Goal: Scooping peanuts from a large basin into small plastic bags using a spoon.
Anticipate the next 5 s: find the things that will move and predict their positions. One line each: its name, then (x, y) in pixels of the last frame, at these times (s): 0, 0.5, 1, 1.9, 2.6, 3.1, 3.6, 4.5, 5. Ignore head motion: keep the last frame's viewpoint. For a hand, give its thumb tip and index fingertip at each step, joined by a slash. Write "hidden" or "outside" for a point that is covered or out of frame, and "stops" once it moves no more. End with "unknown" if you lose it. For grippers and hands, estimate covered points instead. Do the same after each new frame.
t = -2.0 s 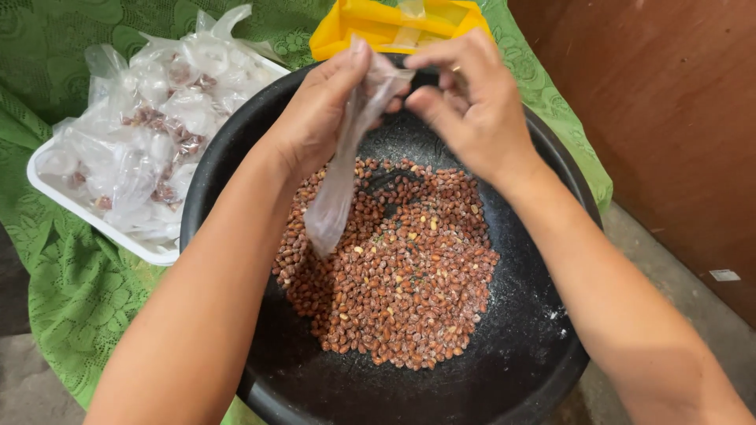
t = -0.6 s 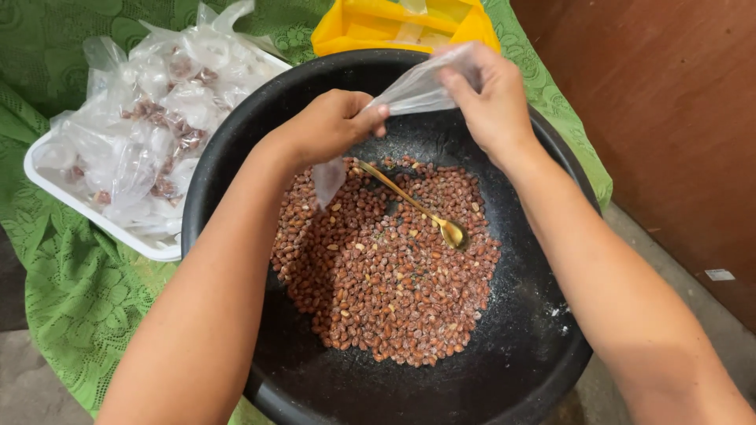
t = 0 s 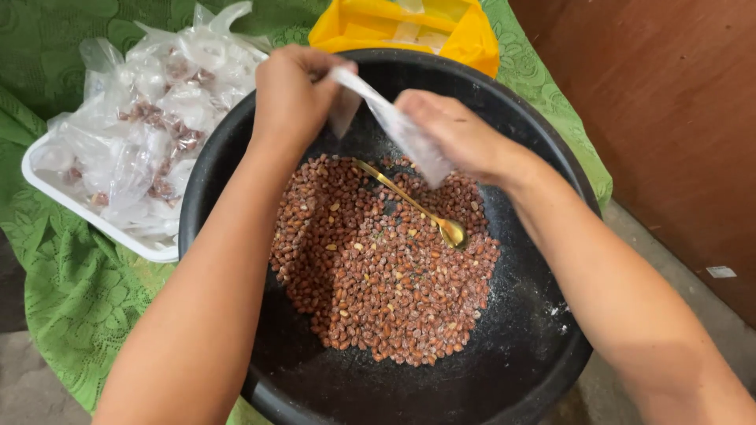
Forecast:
small clear plastic bag: (378, 106) (379, 118) (403, 93) hidden hidden hidden hidden hidden hidden
narrow clear plastic bag: hidden hidden hidden hidden (399, 21) (433, 65) (437, 151) (377, 98) (378, 163)
left hand: (352, 71)/(350, 67) (392, 104)/(381, 90) (406, 97)/(401, 97) (160, 120)/(164, 120) (345, 99)/(326, 83) outside/(407, 9) (410, 113)/(415, 91) (328, 93)/(319, 99) (370, 158)/(358, 120)
right hand: (406, 102)/(397, 132) (386, 102)/(400, 95) (409, 93)/(418, 99) (471, 59)/(476, 58) (402, 26)/(398, 26) (401, 24)/(407, 15) (395, 104)/(393, 83) (441, 103)/(438, 85) (424, 123)/(420, 113)

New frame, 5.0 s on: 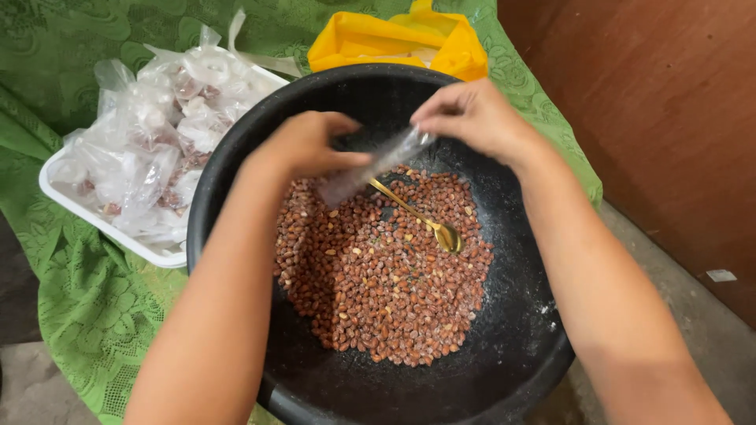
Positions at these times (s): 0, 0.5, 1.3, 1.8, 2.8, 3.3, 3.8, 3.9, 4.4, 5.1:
long gold spoon: (413, 211) (413, 211) (413, 211) (413, 211) (430, 146) (389, 191) (449, 96) (452, 88) (447, 78) (460, 84)
narrow clear plastic bag: (376, 168) (387, 114) (345, 209) (330, 220) (325, 180) (325, 188) (328, 186) (329, 186) (364, 190) (369, 183)
left hand: (368, 164)/(356, 129) (354, 72)/(356, 76) (377, 148)/(357, 131) (378, 149)/(379, 136) (354, 119)/(348, 135) (354, 108)/(349, 155) (355, 108)/(350, 151) (359, 109)/(350, 154) (381, 165)/(388, 151) (381, 144)/(383, 126)
right hand: (418, 129)/(414, 121) (393, 140)/(384, 130) (398, 134)/(396, 127) (378, 133)/(382, 126) (423, 102)/(424, 118) (392, 145)/(388, 161) (488, 54)/(479, 64) (491, 50)/(483, 56) (510, 17)/(493, 37) (545, 7)/(527, 17)

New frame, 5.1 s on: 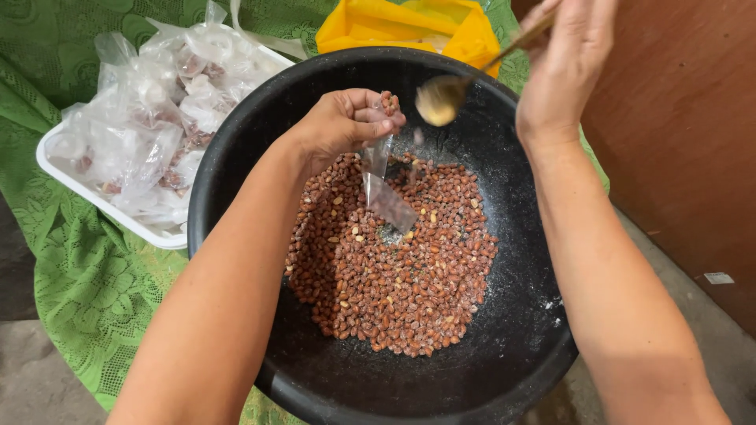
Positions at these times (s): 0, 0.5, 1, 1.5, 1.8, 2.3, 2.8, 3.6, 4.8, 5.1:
long gold spoon: (482, 68) (409, 89) (451, 64) (451, 100) (418, 125) (446, 87) (460, 73) (461, 56) (416, 69) (421, 66)
narrow clear plastic bag: (378, 171) (384, 166) (401, 132) (327, 112) (315, 132) (351, 114) (362, 116) (356, 161) (379, 140) (389, 136)
left hand: (392, 131)/(395, 113) (395, 119)/(395, 100) (404, 128)/(410, 107) (343, 25)/(349, 53) (345, 52)/(358, 95) (352, 71)/(349, 126) (360, 80)/(356, 128) (389, 126)/(391, 122) (399, 101)/(399, 68) (408, 103)/(407, 62)
right hand: outside/(556, 0) (394, 112)/(393, 87) (416, 73)/(418, 67) (450, 47)/(426, 70) (442, 89)/(427, 107) (495, 50)/(469, 67) (514, 28)/(486, 51) outside/(500, 25) (402, 90)/(402, 78) (407, 69)/(413, 72)

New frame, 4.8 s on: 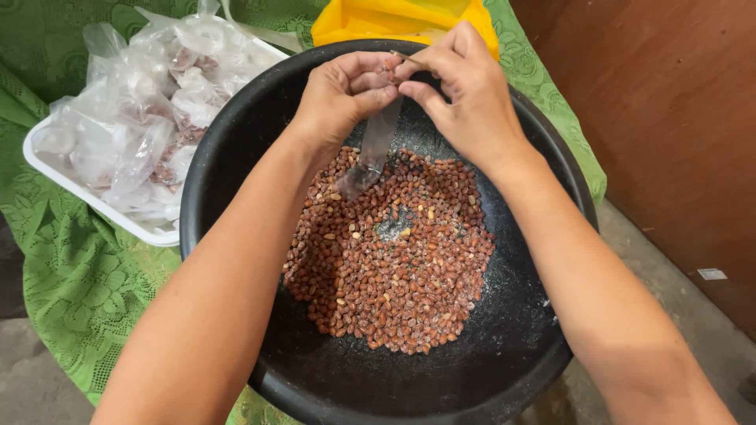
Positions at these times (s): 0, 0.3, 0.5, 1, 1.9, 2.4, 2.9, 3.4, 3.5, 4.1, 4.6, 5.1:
long gold spoon: (416, 63) (423, 59) (449, 57) (482, 141) (416, 203) stops
narrow clear plastic bag: (377, 136) (387, 132) (402, 116) (374, 113) (386, 94) (393, 135) (388, 95) (388, 94) (389, 94) (388, 105) (381, 86) (164, 71)
left hand: (398, 96)/(398, 61) (406, 98)/(406, 55) (412, 103)/(412, 56) (387, 73)/(396, 93) (368, 108)/(357, 112) (412, 111)/(399, 114) (388, 89)/(391, 90) (388, 94)/(395, 92) (386, 99)/(394, 87) (383, 88)/(385, 62) (372, 73)/(374, 50) (170, 73)/(142, 41)
right hand: (401, 84)/(400, 72) (406, 63)/(412, 65) (419, 45)/(429, 47) (441, 71)/(429, 66) (439, 85)/(435, 67) (409, 100)/(407, 91) (386, 100)/(398, 101) (390, 105)/(395, 111) (394, 106)/(394, 109) (403, 94)/(397, 97) (389, 90)/(391, 88) (454, 21)/(452, 23)

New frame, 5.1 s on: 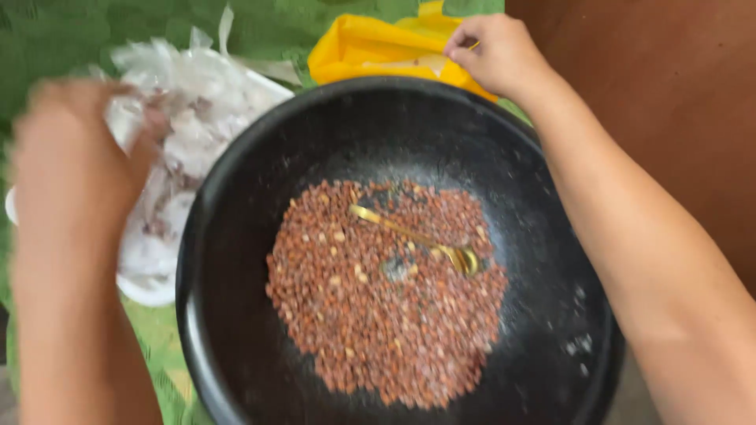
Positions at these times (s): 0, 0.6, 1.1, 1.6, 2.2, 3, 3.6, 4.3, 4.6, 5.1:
long translucent plastic bag: hidden (388, 68) (372, 61) (424, 29) (381, 127) (406, 124) (377, 169) (320, 196) (315, 192) (313, 198)
left hand: (157, 122)/(127, 90) (312, 251)/(300, 225) (311, 249)/(296, 231) (336, 198)/(314, 142) (318, 129)/(316, 134) (396, 107)/(374, 72) (394, 119)/(390, 95) (369, 125)/(373, 135) (380, 120)/(372, 130) (388, 124)/(367, 131)
right hand: (453, 50)/(451, 53) (432, 77)/(422, 85) (391, 70)/(393, 62) outside/(416, 12) (440, 123)/(446, 111) (376, 153)/(384, 102) (399, 119)/(413, 108) (389, 129)/(392, 133) (400, 111)/(406, 124) (386, 133)/(397, 143)

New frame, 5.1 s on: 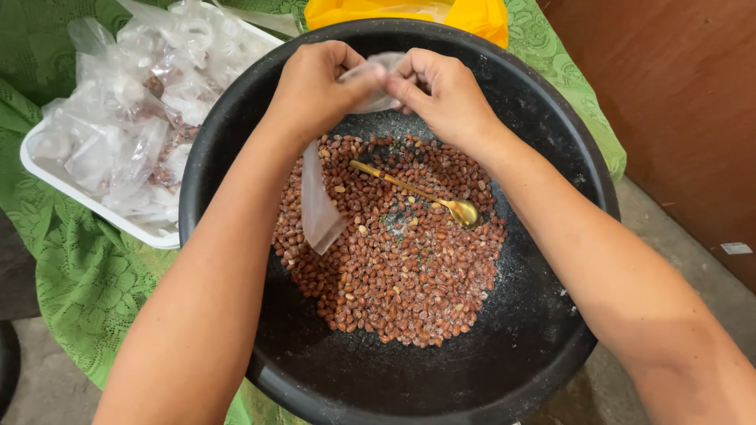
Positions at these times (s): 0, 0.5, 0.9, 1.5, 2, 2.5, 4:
long gold spoon: (419, 192) (419, 192) (424, 199) (446, 92) (387, 159) (468, 45) (448, 15)
long translucent plastic bag: (313, 153) (306, 156) (327, 140) (279, 143) (279, 142) (279, 152) (330, 136)
left hand: (385, 74)/(364, 83) (364, 78)/(357, 85) (369, 101)/(360, 99) (326, 65)/(314, 83) (315, 83)/(325, 76) (344, 62)/(328, 124) (354, 32)/(394, 88)
right hand: (382, 82)/(393, 93) (386, 153)/(382, 137) (400, 204)/(397, 189) (431, 61)/(431, 85) (382, 135)/(379, 151) outside/(490, 15) outside

